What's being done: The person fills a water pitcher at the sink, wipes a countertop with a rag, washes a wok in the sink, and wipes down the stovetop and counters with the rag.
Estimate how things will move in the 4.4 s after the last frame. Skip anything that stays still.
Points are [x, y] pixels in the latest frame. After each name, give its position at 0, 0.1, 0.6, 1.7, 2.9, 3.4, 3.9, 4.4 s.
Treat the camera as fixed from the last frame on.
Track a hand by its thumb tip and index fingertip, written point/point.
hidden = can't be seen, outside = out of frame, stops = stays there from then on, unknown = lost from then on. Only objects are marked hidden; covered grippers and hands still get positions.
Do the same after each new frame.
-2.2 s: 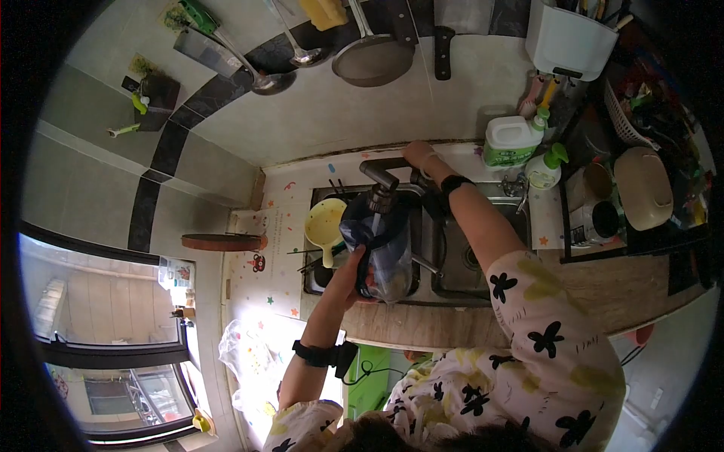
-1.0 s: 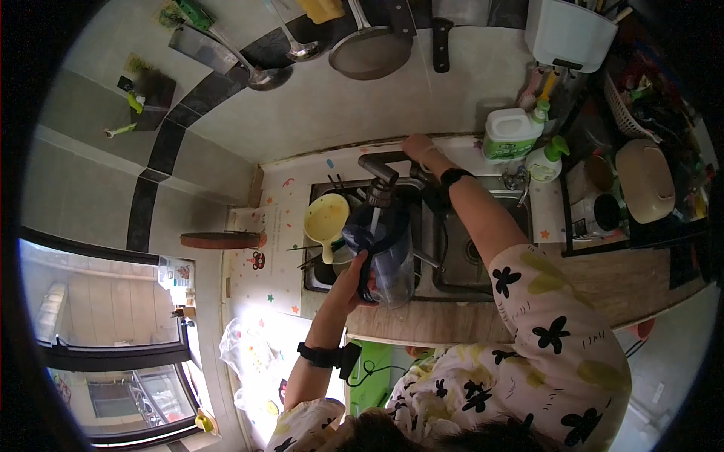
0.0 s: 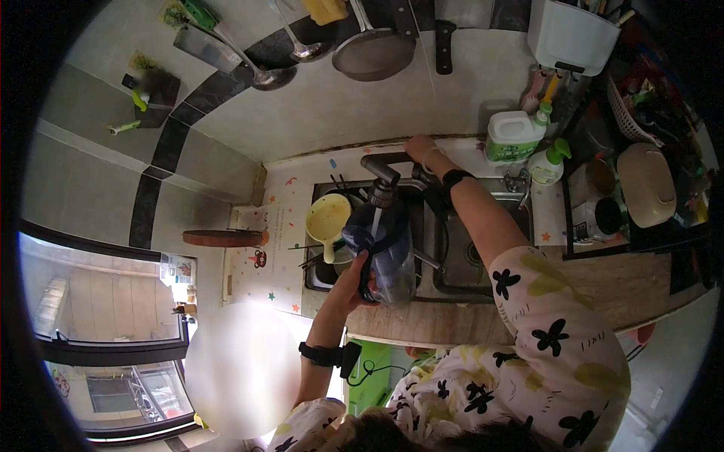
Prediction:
blue water filter pitcher: [380, 249] [380, 249] [379, 249] outside outside hidden hidden hidden
left hand: [364, 251]/[372, 274] [364, 251]/[372, 275] [362, 256]/[373, 280] outside outside [347, 442]/[349, 439] outside outside
right hand: [414, 150]/[417, 152] [413, 150]/[417, 151] [416, 145]/[422, 150] [406, 416]/[401, 414] [396, 433]/[399, 428] [406, 436]/[406, 429] [445, 421]/[445, 417] [411, 429]/[409, 425]

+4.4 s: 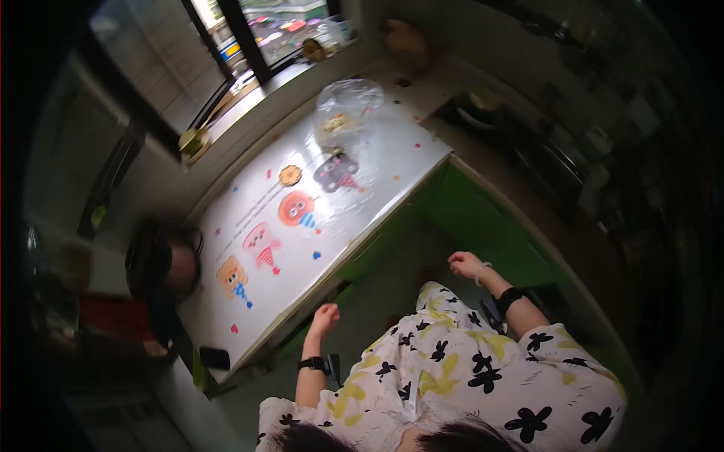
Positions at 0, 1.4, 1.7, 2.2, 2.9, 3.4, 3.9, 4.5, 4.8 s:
round wooden coaster: [290, 175] [290, 175] [321, 118] [305, 36] [297, 34] [304, 27] [301, 31] [307, 39] hidden
left hand: [335, 306]/[336, 307] [297, 163]/[280, 161] [332, 113]/[308, 94] [306, 163]/[281, 167] [315, 190]/[299, 194] [316, 184]/[302, 188] [320, 191]/[305, 196] [326, 186]/[313, 193] [329, 180]/[313, 184]
right hand: [451, 264]/[448, 263] [400, 117]/[397, 118] [327, 101]/[327, 103] [308, 29]/[309, 28] [299, 32]/[299, 32] [304, 21]/[304, 20] [303, 25]/[301, 24] [305, 40]/[308, 36] [306, 31]/[309, 44]

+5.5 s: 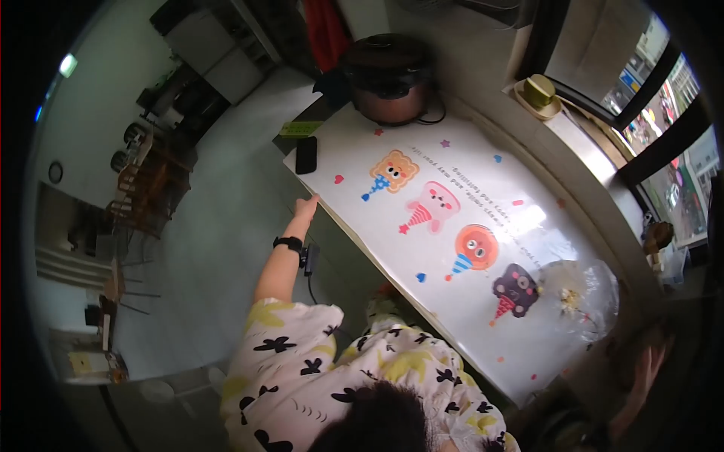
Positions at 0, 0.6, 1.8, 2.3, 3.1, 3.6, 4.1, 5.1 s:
black smartphone: [305, 155] [308, 149] [336, 231] hidden hidden hidden hidden hidden
left hand: [321, 196]/[312, 204] [317, 143]/[298, 140] [427, 304]/[431, 284] [480, 433]/[491, 425] [516, 451]/[516, 449] outside outside outside
right hand: [653, 355]/[662, 344] outside/[542, 449] outside outside outside outside outside outside

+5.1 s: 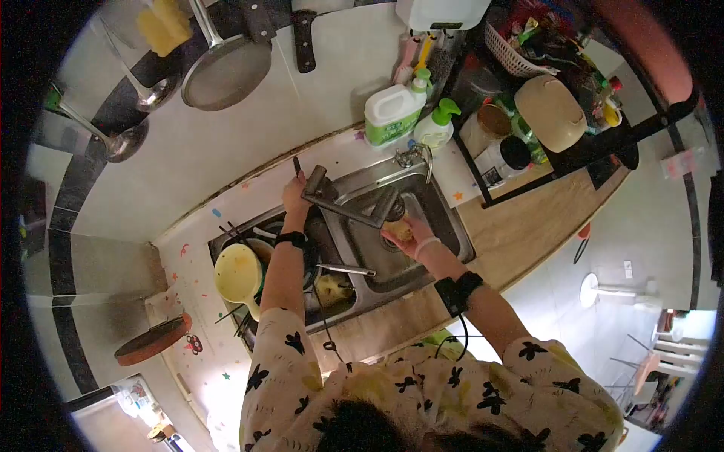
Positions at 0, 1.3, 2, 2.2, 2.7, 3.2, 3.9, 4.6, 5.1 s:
gray metal swivel faucet: [345, 207] [347, 201] [347, 201] [347, 201] [347, 201] [353, 205] [314, 222] [313, 213] [316, 213]
tan loofah sponge: [397, 232] hidden [398, 215] [396, 216] hidden hidden [420, 209] [379, 210] [375, 77]
left hand: [308, 186]/[300, 175] [361, 206]/[365, 202] [377, 208]/[390, 205] [367, 205]/[382, 201] [387, 229]/[381, 222] [409, 223]/[392, 205] [356, 255]/[348, 236] [332, 247]/[339, 237] [331, 241]/[336, 230]
right hand: [405, 218]/[393, 221] [394, 202]/[389, 200] [397, 198]/[398, 196] [398, 203]/[400, 197] [376, 210]/[375, 205] [404, 215]/[403, 210] [417, 215]/[407, 192] [400, 218]/[386, 199] [394, 79]/[377, 65]

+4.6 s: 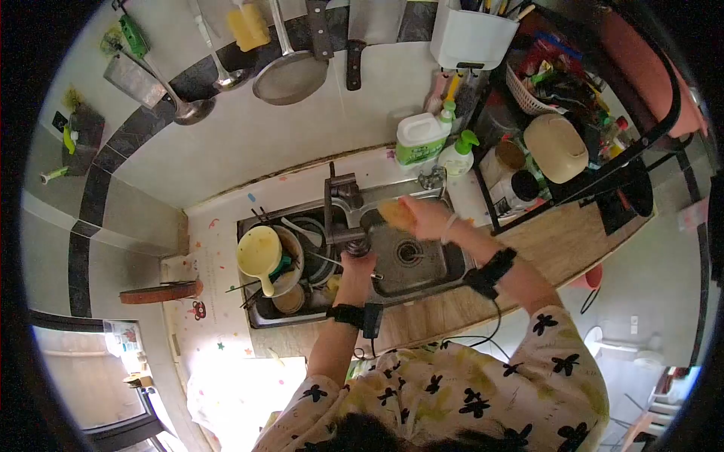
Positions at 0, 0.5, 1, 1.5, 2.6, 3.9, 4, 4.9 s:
gray metal swivel faucet: [338, 212] [341, 212] [341, 212] [341, 212] [344, 210] [346, 193] stops
tan loofah sponge: [395, 215] [408, 103] [419, 103] stops
left hand: [349, 246]/[357, 238] [349, 238]/[356, 229] [346, 253]/[356, 250] [355, 250]/[367, 251] [328, 304]/[329, 299] [321, 291]/[325, 289] [324, 297]/[326, 295] [312, 263]/[313, 253]
right hand: [411, 224]/[402, 206] [423, 107]/[411, 93] unknown

